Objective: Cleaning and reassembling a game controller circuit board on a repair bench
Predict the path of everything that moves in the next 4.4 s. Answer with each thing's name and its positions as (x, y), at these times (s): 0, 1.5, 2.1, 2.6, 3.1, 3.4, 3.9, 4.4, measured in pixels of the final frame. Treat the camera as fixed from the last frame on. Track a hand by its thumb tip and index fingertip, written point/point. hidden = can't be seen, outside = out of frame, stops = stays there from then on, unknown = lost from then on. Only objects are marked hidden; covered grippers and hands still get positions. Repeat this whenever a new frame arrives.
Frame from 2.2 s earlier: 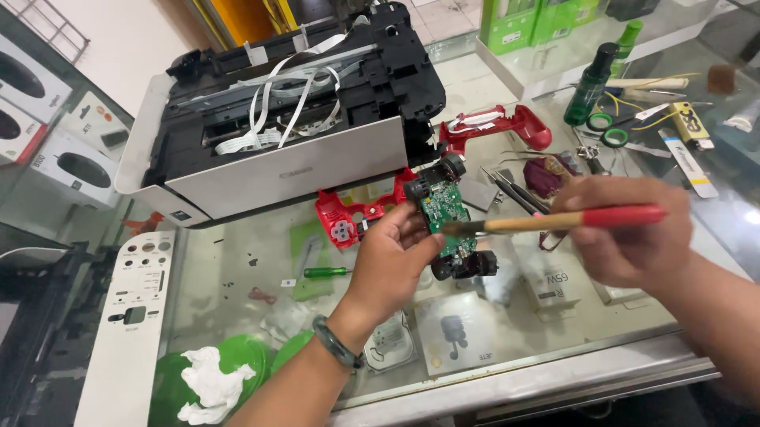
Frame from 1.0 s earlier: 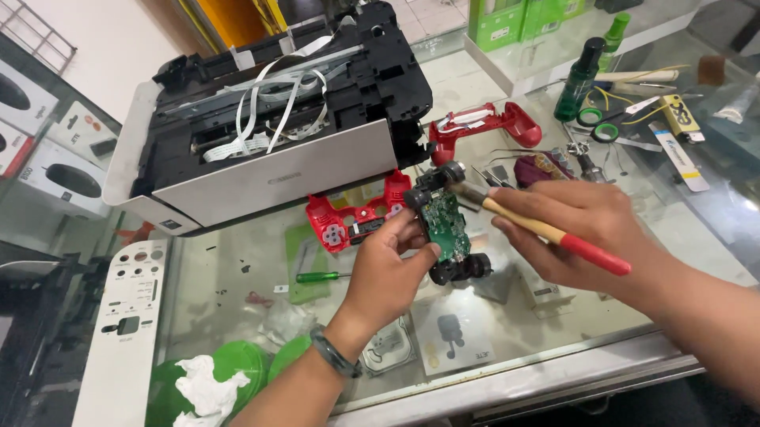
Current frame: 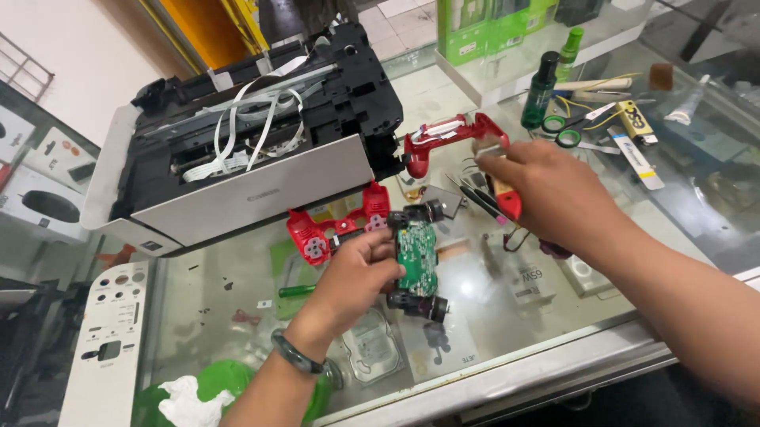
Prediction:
green controller circuit board: (417, 257) (419, 298) (427, 288) (429, 296) (414, 298) stops
wooden paintbrush with red tip: (500, 184) (470, 219) stops
pair of test probes with yellow wire: (594, 87) (578, 96) (624, 51) (633, 6) (521, 97) (429, 172) (391, 212) (428, 185)
green-handled scissors: (563, 129) (563, 129) (563, 129) (564, 133) (566, 147) stops
left hand: (403, 266)/(404, 229) (403, 272)/(414, 260) (429, 319)/(432, 266) (430, 290)/(427, 263) (417, 276)/(417, 247) (382, 249)/(385, 229) (324, 216)/(348, 213) (336, 223)/(342, 218)
right hand: (533, 195)/(481, 165) (599, 108)/(596, 96) (643, 65)/(654, 54) (637, 16)/(645, 23) unknown

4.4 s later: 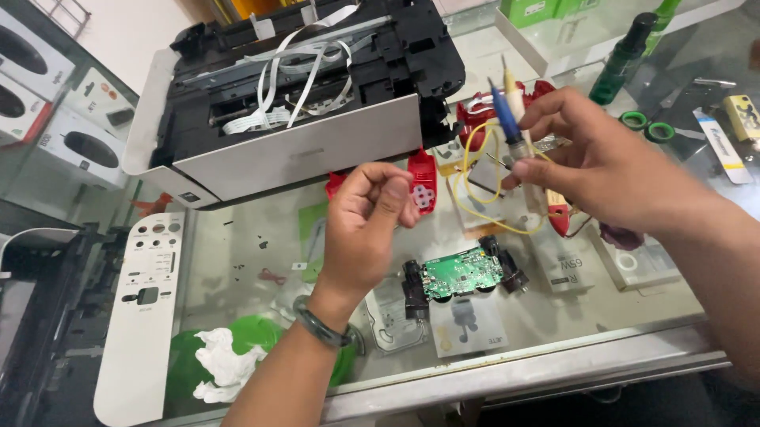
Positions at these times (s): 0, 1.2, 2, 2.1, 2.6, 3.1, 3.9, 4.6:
pair of test probes with yellow wire: (520, 148) (487, 227) (477, 191) (479, 207) stops
left hand: (397, 185)/(402, 181) (442, 211)/(489, 198) (419, 202)/(425, 189) (434, 216)/(437, 205) (442, 220)/(445, 221) (446, 227)/(449, 222) (448, 229)/(451, 229) (450, 230)/(451, 234)
right hand: (518, 168)/(519, 132) (490, 190)/(462, 211) (505, 180)/(509, 195) (497, 203)/(496, 207) (496, 206)/(498, 214) (492, 213)/(497, 217) (491, 214)/(496, 217) (493, 213)/(502, 219)

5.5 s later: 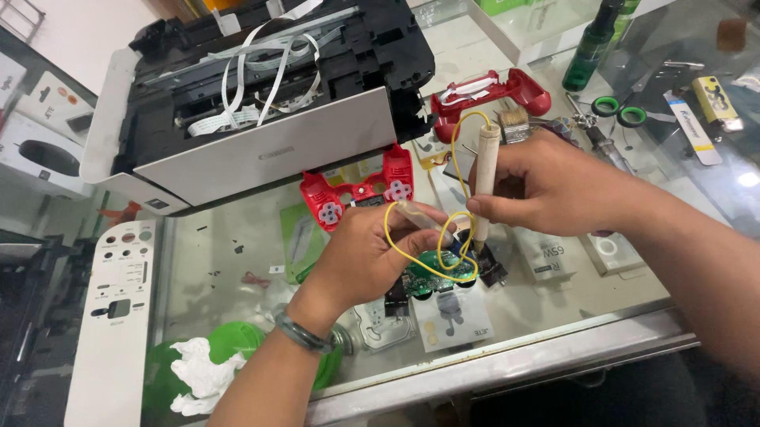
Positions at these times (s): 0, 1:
left hand: (440, 236)/(446, 227) (446, 255)/(452, 234)

